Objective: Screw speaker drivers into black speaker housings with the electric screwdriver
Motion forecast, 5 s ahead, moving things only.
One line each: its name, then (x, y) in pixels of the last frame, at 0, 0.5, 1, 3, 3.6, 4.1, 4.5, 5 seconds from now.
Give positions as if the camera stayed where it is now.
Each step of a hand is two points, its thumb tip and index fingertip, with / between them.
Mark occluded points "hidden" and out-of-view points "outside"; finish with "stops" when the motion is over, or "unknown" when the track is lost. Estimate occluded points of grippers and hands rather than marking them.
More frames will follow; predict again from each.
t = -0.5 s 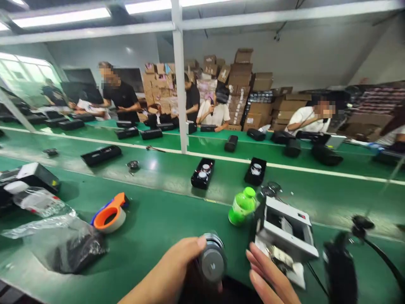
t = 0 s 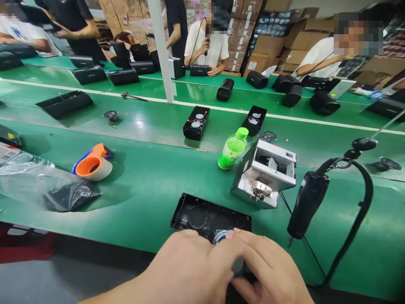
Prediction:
round silver speaker driver with red wire: (230, 251) (229, 225) (222, 221) hidden (224, 228) (224, 228) (224, 225) (224, 223)
round silver speaker driver with red wire: (111, 117) (111, 117) (111, 117) hidden (182, 234) (181, 282) (166, 231) (198, 227)
left hand: (229, 280)/(238, 258) (187, 237)/(190, 189) (192, 239)/(192, 198) unknown
right hand: (235, 271)/(230, 242) (236, 236)/(228, 218) (233, 235)/(224, 219) unknown

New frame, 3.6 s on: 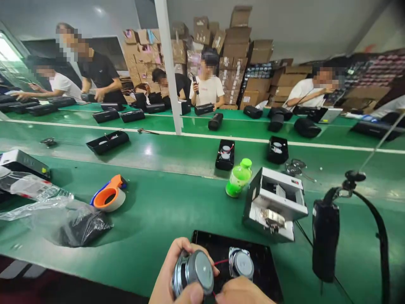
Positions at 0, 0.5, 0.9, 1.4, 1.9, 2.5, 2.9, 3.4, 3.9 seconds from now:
round silver speaker driver with red wire: (195, 274) outside (176, 264) (218, 254) (220, 255) (218, 256) (218, 256) (226, 247) hidden
black electric screwdriver: (325, 239) (325, 239) (325, 239) (325, 239) (325, 239) (325, 239) (325, 239) (325, 239) (376, 248)
left hand: (197, 284)/(192, 256) outside (176, 275)/(179, 240) (205, 263)/(222, 247) (200, 265)/(222, 250) (198, 265)/(220, 249) (196, 267)/(219, 248) (224, 257)/(234, 247) (238, 267)/(246, 252)

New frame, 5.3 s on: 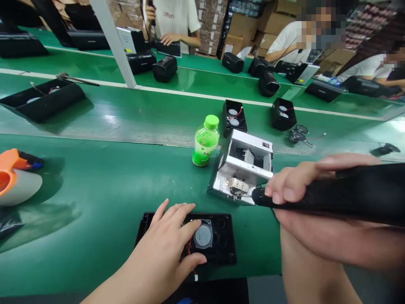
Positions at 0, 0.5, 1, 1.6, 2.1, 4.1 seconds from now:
black electric screwdriver: hidden (301, 171) (282, 223) (256, 209) (251, 210) (284, 270)
left hand: (198, 253)/(202, 226) (209, 282)/(204, 224) (200, 245)/(201, 228) stops

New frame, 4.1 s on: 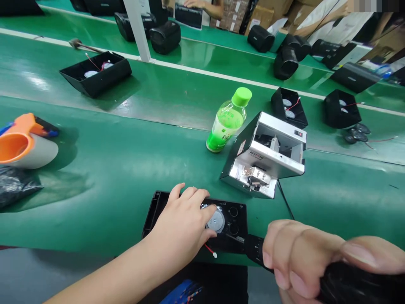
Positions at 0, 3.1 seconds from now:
left hand: (212, 231)/(213, 213) (200, 240)/(208, 232)

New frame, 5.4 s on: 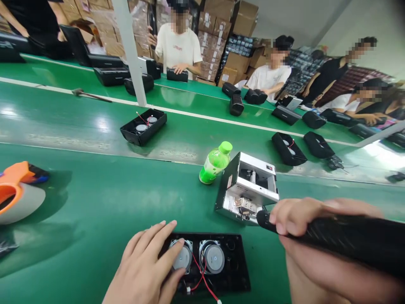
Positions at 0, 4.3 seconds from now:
left hand: (174, 260)/(183, 244) (176, 272)/(184, 248)

